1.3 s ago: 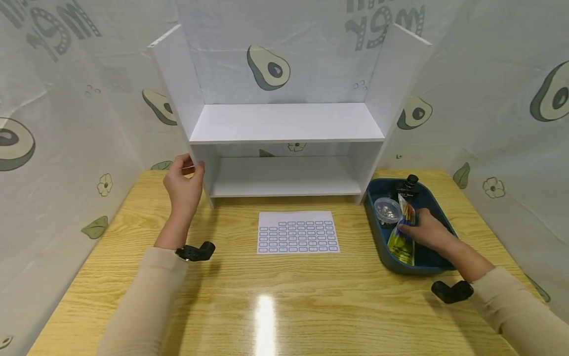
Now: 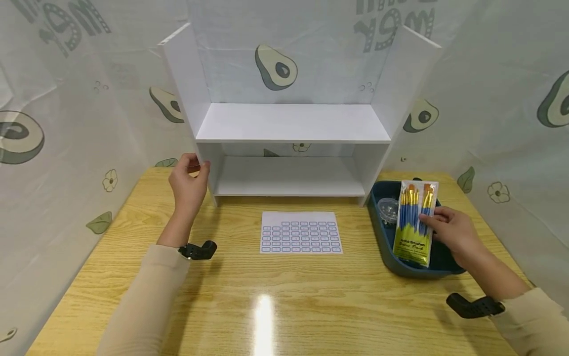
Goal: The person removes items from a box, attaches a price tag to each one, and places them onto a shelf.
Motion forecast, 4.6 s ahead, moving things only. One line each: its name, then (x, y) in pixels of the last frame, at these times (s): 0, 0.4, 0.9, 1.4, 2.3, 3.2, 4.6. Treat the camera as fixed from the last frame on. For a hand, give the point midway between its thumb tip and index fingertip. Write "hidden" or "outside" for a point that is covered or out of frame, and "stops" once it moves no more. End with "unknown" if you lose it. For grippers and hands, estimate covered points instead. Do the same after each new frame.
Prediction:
pack of blue paintbrushes: (415, 222) (417, 193) (336, 246) (312, 263) (303, 274) (302, 267) (302, 267)
sheet of blue-bordered price labels: (300, 232) (300, 232) (300, 232) (300, 232) (294, 226) (304, 192) (300, 221)
left hand: (211, 160) (210, 160) (209, 150) (285, 213) (279, 219) (287, 197) (309, 216)
right hand: (427, 212) (427, 188) (350, 237) (322, 252) (315, 267) (324, 248) (318, 216)

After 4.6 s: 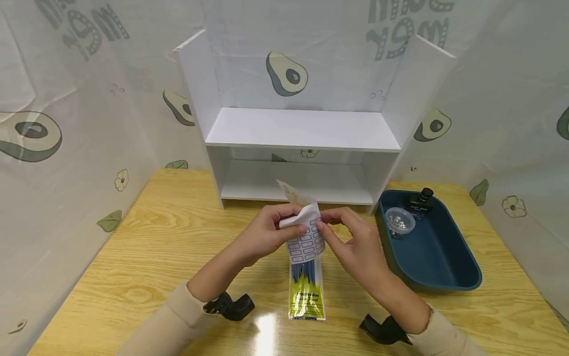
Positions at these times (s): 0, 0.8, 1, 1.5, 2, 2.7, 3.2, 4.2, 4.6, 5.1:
sheet of blue-bordered price labels: (305, 227) (301, 226) (300, 229) (289, 224) (244, 239) (239, 255) stops
small blue-bordered price label: hidden (311, 219) (311, 221) (320, 218) (329, 224) (323, 241) (316, 250) (306, 254) stops
left hand: (315, 223) (312, 215) (308, 212) (285, 202) (239, 211) (220, 239) (255, 235) (296, 256) stops
right hand: (324, 223) (323, 220) (322, 221) (330, 221) (340, 227) (333, 242) (325, 250) (315, 255) stops

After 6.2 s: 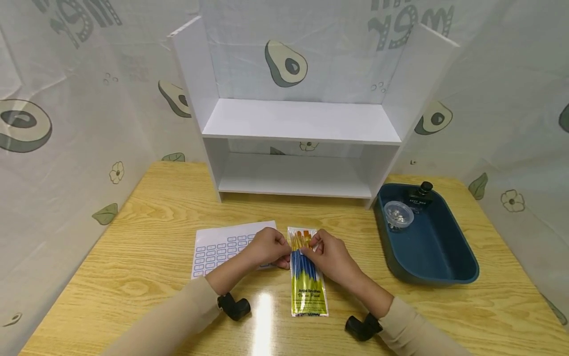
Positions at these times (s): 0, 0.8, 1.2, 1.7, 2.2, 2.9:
pack of blue paintbrushes: (308, 271) (305, 264) (302, 245) (302, 226) (310, 182) hidden
small blue-bordered price label: (304, 248) (305, 244) (301, 226) (301, 206) (308, 162) hidden
left hand: (296, 253) (297, 241) (289, 227) (287, 209) (217, 156) unknown
right hand: (312, 248) (325, 251) (319, 267) (320, 264) (324, 227) unknown

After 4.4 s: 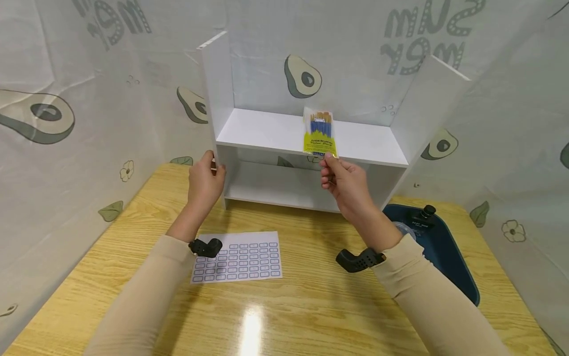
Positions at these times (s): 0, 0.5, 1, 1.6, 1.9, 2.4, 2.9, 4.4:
dark glass ink bottle: (423, 218) (423, 218) (423, 218) (423, 217) (422, 218) (422, 219) (423, 212) (325, 242)
left hand: (227, 162) (225, 165) (225, 166) (225, 165) (225, 165) (225, 165) (226, 164) (239, 234)
right hand: (329, 160) (327, 199) (419, 222) (434, 218) (433, 222) (431, 225) (436, 213) (333, 241)

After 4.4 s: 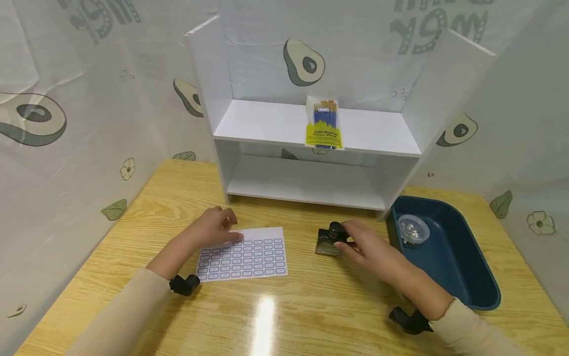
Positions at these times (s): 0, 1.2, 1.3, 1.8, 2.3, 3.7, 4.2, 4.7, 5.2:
sheet of blue-bordered price labels: (243, 253) (248, 244) (251, 240) (299, 210) (324, 203) (309, 231) (307, 232) (295, 220) (248, 254)
dark glass ink bottle: (331, 240) (319, 249) stops
small blue-bordered price label: hidden hidden hidden hidden hidden (319, 205) (317, 209) (324, 210) (346, 221)
left hand: (243, 231) (247, 229) (251, 225) (290, 205) (311, 206) (318, 204) (314, 204) (292, 203) (250, 235)
right hand: (340, 238) (328, 246) (329, 243) (343, 196) (362, 179) (328, 207) (327, 210) (337, 216) (359, 226)

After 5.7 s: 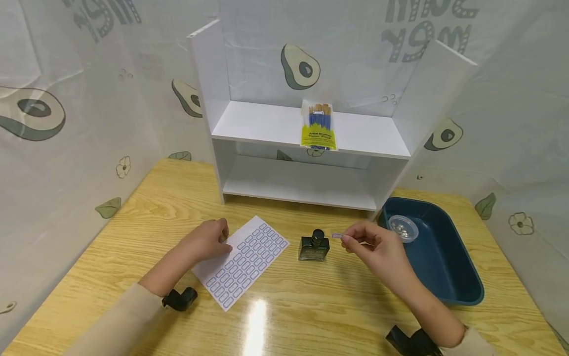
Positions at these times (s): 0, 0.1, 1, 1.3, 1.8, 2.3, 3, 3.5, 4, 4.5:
small blue-bordered price label: (338, 235) (337, 239) (317, 259) (316, 259) (315, 258) (313, 257) stops
left hand: (235, 244) (238, 237) (316, 246) (316, 249) (319, 250) (320, 249) (319, 250) (320, 251) (318, 250) (303, 242)
right hand: (348, 239) (347, 242) (328, 262) (324, 263) (325, 261) (323, 260) (329, 253) (323, 246) stops

